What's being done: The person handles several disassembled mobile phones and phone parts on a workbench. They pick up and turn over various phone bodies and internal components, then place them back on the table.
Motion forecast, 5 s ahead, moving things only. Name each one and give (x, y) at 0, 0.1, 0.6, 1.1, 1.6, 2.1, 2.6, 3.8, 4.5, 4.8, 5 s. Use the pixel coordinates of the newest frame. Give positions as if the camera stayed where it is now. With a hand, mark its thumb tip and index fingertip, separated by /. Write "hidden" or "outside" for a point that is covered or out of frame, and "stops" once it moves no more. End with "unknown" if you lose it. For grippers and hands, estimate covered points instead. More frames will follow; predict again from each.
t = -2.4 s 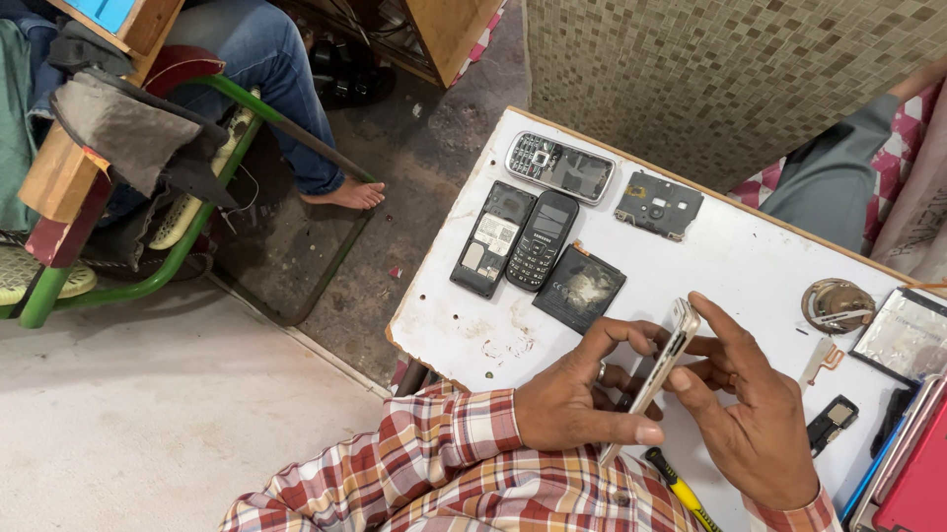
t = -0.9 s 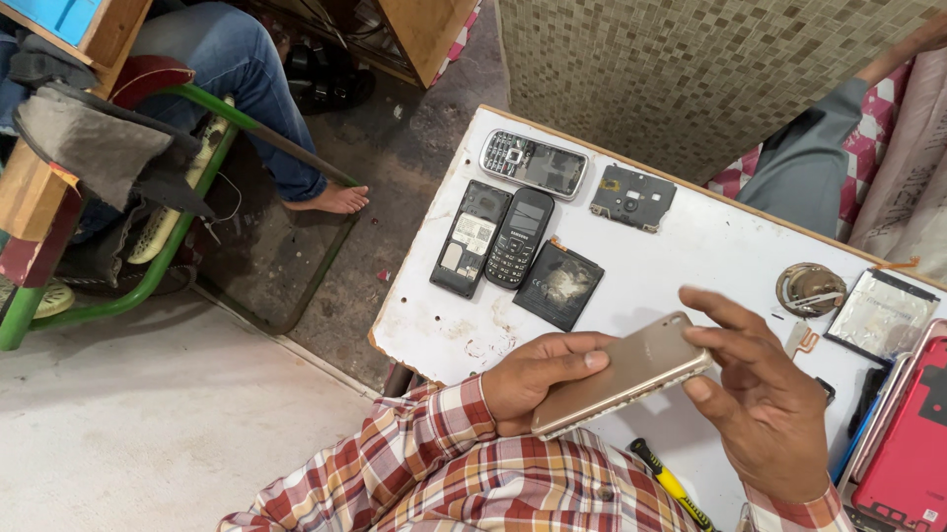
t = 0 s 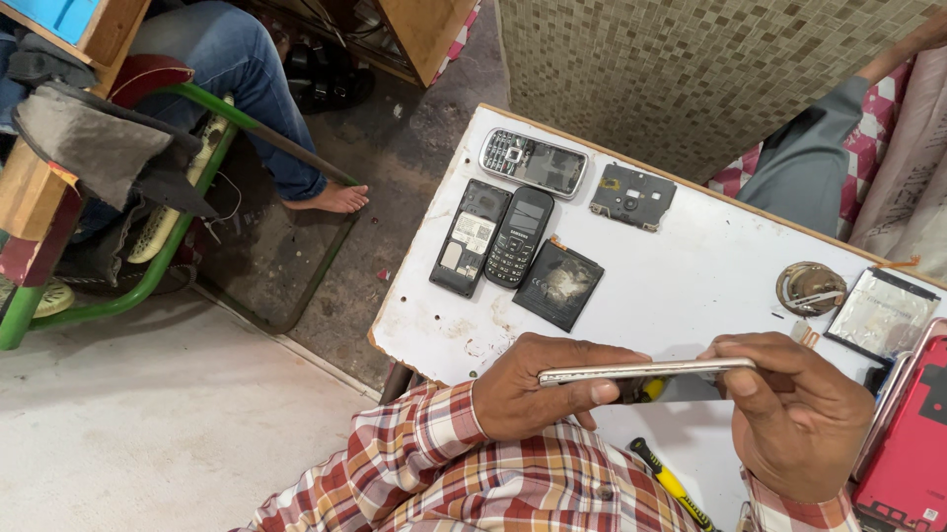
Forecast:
white and gold smartphone: (647, 378) (647, 379) (638, 370) (643, 371) (647, 360) (591, 289) (614, 280) (680, 310) stops
red phone back cover: (910, 436) (910, 436) (910, 436) (910, 436) (910, 436) (910, 436) (910, 436) outside (694, 400) (656, 343) (640, 347)
pink phone back cover: hidden hidden hidden hidden hidden hidden hidden outside outside (940, 403) (938, 410)
left hand: (607, 388)/(640, 364) (609, 386)/(640, 364) (596, 362)/(629, 346) (600, 366)/(622, 349) (604, 366)/(619, 342) (561, 294)/(582, 279) (603, 350)/(617, 311) (601, 394)/(592, 292) (641, 429)/(690, 363) (595, 325)/(651, 305) (585, 309)/(657, 316)
right hand: (737, 370)/(731, 355) (740, 373)/(733, 357) (723, 366)/(727, 336) (693, 376)/(704, 346) (683, 365)/(688, 373) (630, 384)/(633, 369) (646, 366)/(655, 381) (858, 450)/(885, 464) (729, 476)/(751, 471) (856, 449)/(883, 463) (874, 461)/(897, 474)

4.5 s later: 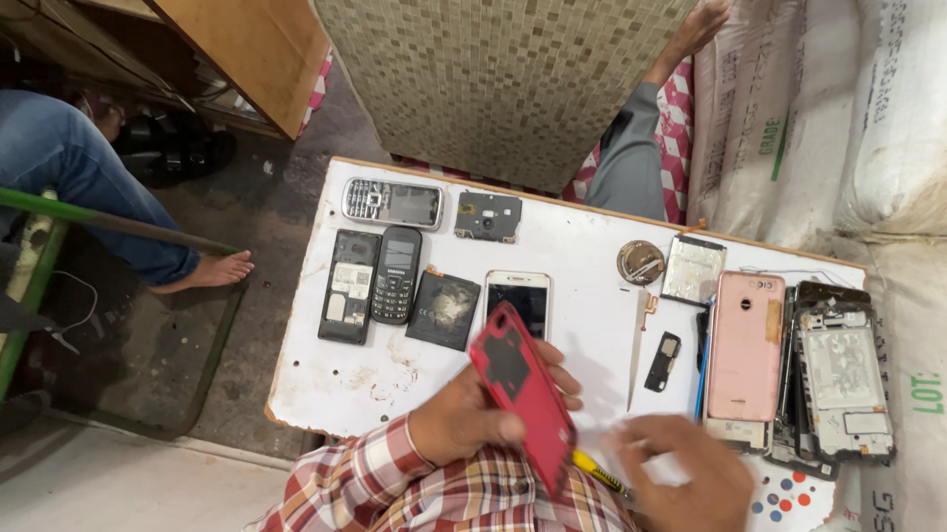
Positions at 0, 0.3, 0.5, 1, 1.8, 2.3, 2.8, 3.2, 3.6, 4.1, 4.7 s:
red phone back cover: (522, 396) (492, 352) (489, 356) (471, 352) (452, 342) (479, 346) (447, 342) (454, 338) (456, 334) (461, 330) (478, 345)
pink phone back cover: (746, 346) (749, 329) (751, 334) (789, 376) (487, 372) (510, 384) hidden hidden hidden hidden hidden
gold-edged phone display frame with black centre: (737, 433) (737, 433) (737, 433) (737, 433) (737, 433) (576, 374) (482, 375) (487, 375) (486, 371) (492, 368) (508, 379)
blue smartphone with black screen: (701, 366) (701, 366) (701, 366) (701, 366) (701, 366) (701, 366) (726, 366) (725, 370) (712, 371) stops
silver phone midframe with black rim: (845, 381) (845, 381) (845, 381) (845, 381) (845, 381) (845, 381) (845, 381) (845, 381) (829, 364) hidden hidden
black phone housing: hidden hidden hidden hidden hidden hidden hidden hidden hidden (941, 445) (756, 422)
left hand: (518, 427)/(560, 350) (463, 342)/(520, 306) (454, 328)/(527, 315) (435, 320)/(510, 305) (473, 340)/(516, 305) (511, 390)/(541, 317) (467, 358)/(518, 304) (471, 355)/(520, 306) (470, 351)/(520, 302) (476, 347)/(524, 301) (520, 386)/(535, 312)
right hand: (618, 439)/(632, 429) (705, 383)/(726, 389) (721, 389)/(739, 394) (812, 439)/(815, 439) (692, 421)/(718, 421) (566, 459)/(582, 456) (674, 421)/(730, 385) (683, 427)/(711, 393) (785, 394)/(860, 373) outside/(926, 384) (797, 453)/(737, 356)

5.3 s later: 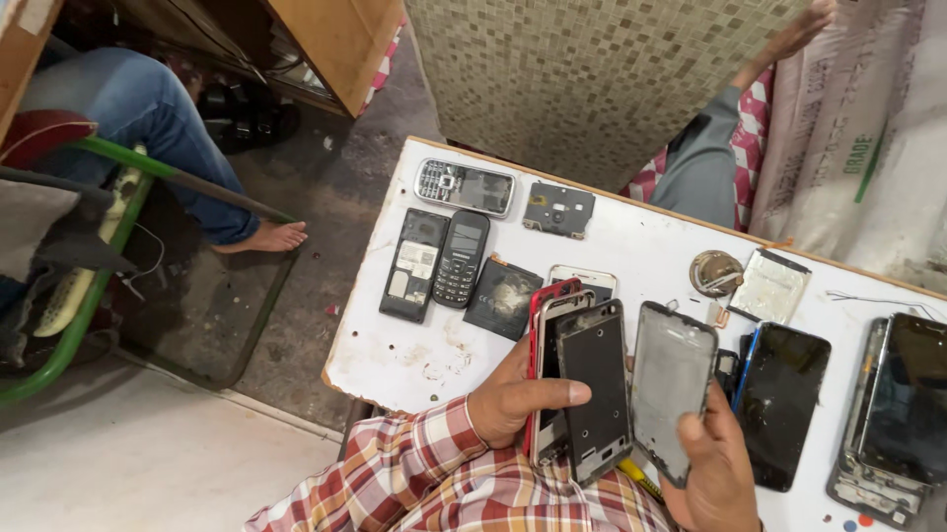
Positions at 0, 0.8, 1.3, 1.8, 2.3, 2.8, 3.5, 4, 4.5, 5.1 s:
red phone back cover: (537, 352) (543, 356) (491, 319) stops
gold-edged phone display frame with black centre: (550, 377) (555, 371) (514, 348) stops
silver phone midframe with black rim: (673, 387) (608, 382) (587, 359) stops
black phone housing: (595, 392) (572, 394) (546, 375) (548, 375) (548, 378) stops
phone screen with grey metal backing: (907, 396) (907, 396) (907, 396) outside outside (925, 424) (851, 402) (829, 395) (839, 394) (871, 375)
dark grey phone chassis: (870, 480) (870, 480) (870, 480) (870, 480) (870, 480) (870, 480) (943, 421) (936, 413) outside outside
left hand: (575, 392)/(597, 322) (591, 393)/(593, 318) (548, 357)/(565, 323) stops
right hand: (684, 409)/(672, 359) (602, 420)/(618, 370) (849, 426)/(942, 411) outside outside outside (903, 462)/(928, 445) (832, 492)/(909, 452) (813, 451)/(920, 410) (819, 413)/(905, 378)

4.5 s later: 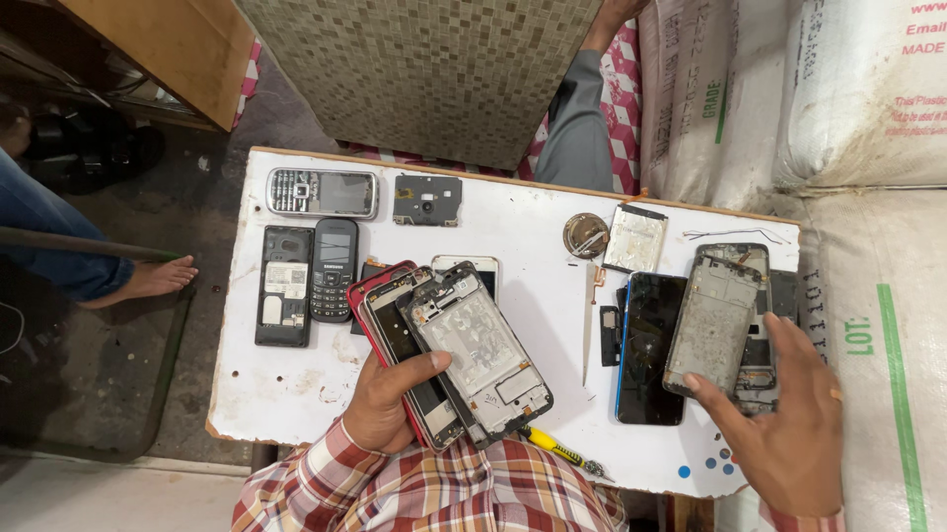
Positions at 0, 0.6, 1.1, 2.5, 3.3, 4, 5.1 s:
red phone back cover: (373, 331) (373, 330) (371, 331) (371, 334) (444, 342) (416, 341) (393, 337)
gold-edged phone display frame with black centre: (404, 355) (404, 356) (403, 355) (403, 357) (482, 380) (443, 369) (425, 361)
blue smartphone with black screen: (650, 349) (650, 349) (650, 349) (650, 349) (650, 349) (650, 349) (567, 377)
silver phone midframe with black rim: (479, 352) (457, 357) (450, 358) (443, 360) (501, 386) (752, 338) (646, 354)
black phone housing: (445, 381) (447, 384) (447, 385) (447, 387) (526, 383) (500, 374) (486, 363)
phone screen with grey metal backing: (712, 328) (731, 307) (764, 311) (725, 323) (725, 323) (725, 323) hidden
dark grey phone chassis: (759, 352) (759, 352) (719, 379) (758, 353) stops
left hand: (440, 359)/(457, 318) (440, 360)/(457, 320) (439, 361)/(456, 320) (439, 361)/(456, 320) (500, 399)/(512, 328) (468, 385)/(484, 337) (455, 375)/(476, 337)
right hand: (698, 386)/(774, 328) (696, 351)/(758, 303) (731, 349)/(794, 307) (683, 375)/(729, 354) (544, 434)/(577, 324) (722, 366)/(828, 311) (560, 411)/(597, 360)

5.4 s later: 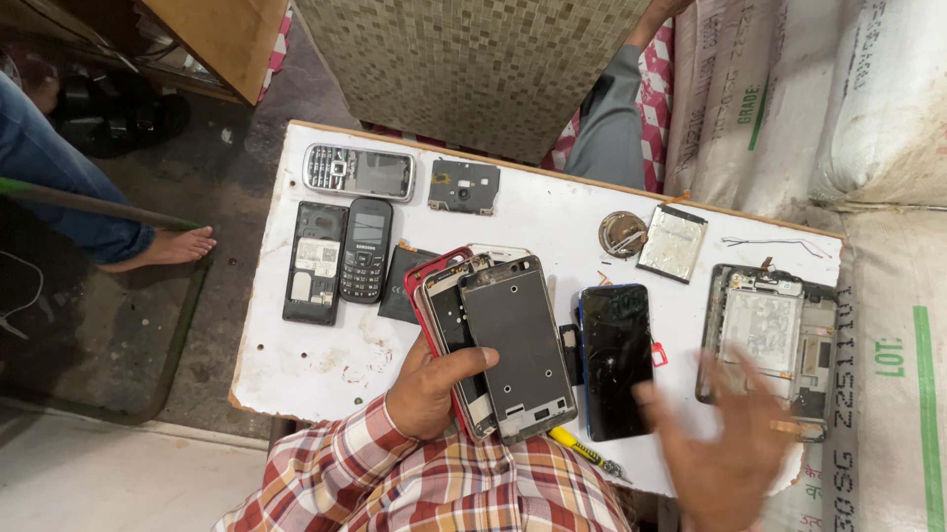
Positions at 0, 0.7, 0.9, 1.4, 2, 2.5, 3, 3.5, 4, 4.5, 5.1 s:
red phone back cover: (423, 315) (428, 310) (429, 311) (461, 341) (441, 325) (437, 324) (450, 327) (487, 284) (536, 296) (531, 265) (528, 263)
pink phone back cover: hidden hidden hidden hidden hidden hidden hidden (425, 385) (523, 374) (539, 351) (545, 351)
gold-edged phone display frame with black centre: (453, 343) (451, 340) (454, 343) (505, 368) (487, 357) (485, 356) (505, 355) (570, 358) (875, 394) (880, 365) (788, 350)
black phone housing: (516, 349) (522, 345) (523, 349) (579, 377) (819, 398) (780, 362) (720, 345) stops
dark grey phone chassis: (814, 362) (784, 339) (785, 336) (797, 356) (797, 356) (797, 356) (797, 356) (797, 356) (797, 356) (797, 356) hidden
left hand: (486, 358)/(507, 325) (487, 356)/(508, 323) (487, 359)/(508, 325) (522, 377)/(541, 311) (503, 352)/(522, 292) (495, 348)/(519, 293) (506, 346)/(530, 309) (526, 353)/(539, 319) (527, 379)/(552, 349) (522, 356)/(527, 317) (518, 351)/(527, 312)
right hand: (644, 385)/(702, 355) (732, 369)/(754, 350) (746, 374)/(764, 353) (613, 405)/(626, 355) (760, 400)/(728, 376) (804, 396)/(816, 362) (742, 380)/(769, 366) (593, 391)/(602, 364) (853, 412)/(872, 404) (875, 403)/(898, 397) (823, 405)/(847, 402)

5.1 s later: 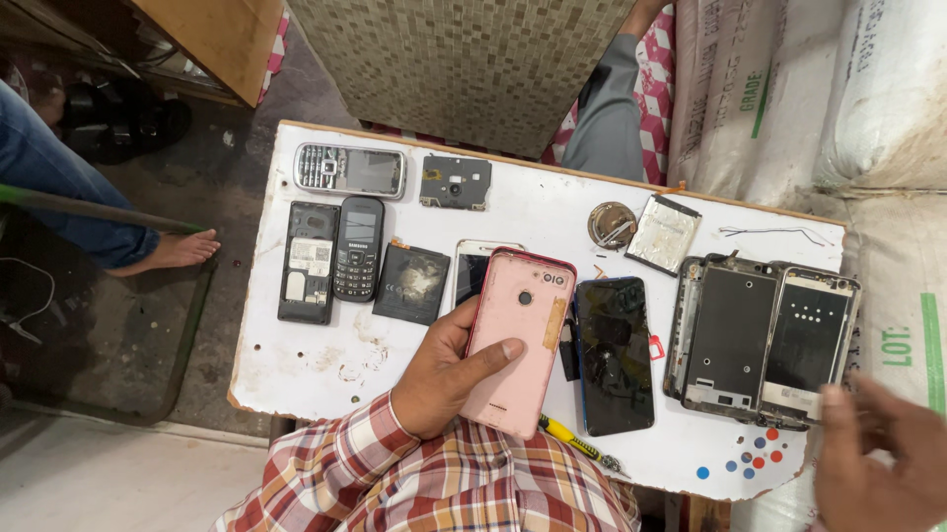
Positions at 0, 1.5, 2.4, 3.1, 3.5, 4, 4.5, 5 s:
red phone back cover: (521, 256) (514, 362) (790, 321) (758, 324) stops
pink phone back cover: (518, 344) (830, 357) (784, 352) (784, 352) (784, 352) (784, 352) hidden hidden
blue smartphone with black screen: (614, 356) (614, 356) (614, 356) (578, 361) (583, 369) (615, 379) (480, 373) (549, 348)
left hand: (516, 344)/(525, 306) (513, 346)/(533, 324) (538, 323)/(539, 261) (501, 332)/(516, 300) (502, 331)/(518, 303) (535, 361)/(555, 322) (538, 367)/(521, 275) (523, 307)/(532, 272)
right hand: (834, 394)/(859, 390) (866, 366)/(875, 360) (798, 370)/(827, 346) (578, 403)/(600, 343) (642, 400)/(631, 346) (682, 381)/(702, 331) (566, 381)/(525, 315) (602, 312)/(531, 307)

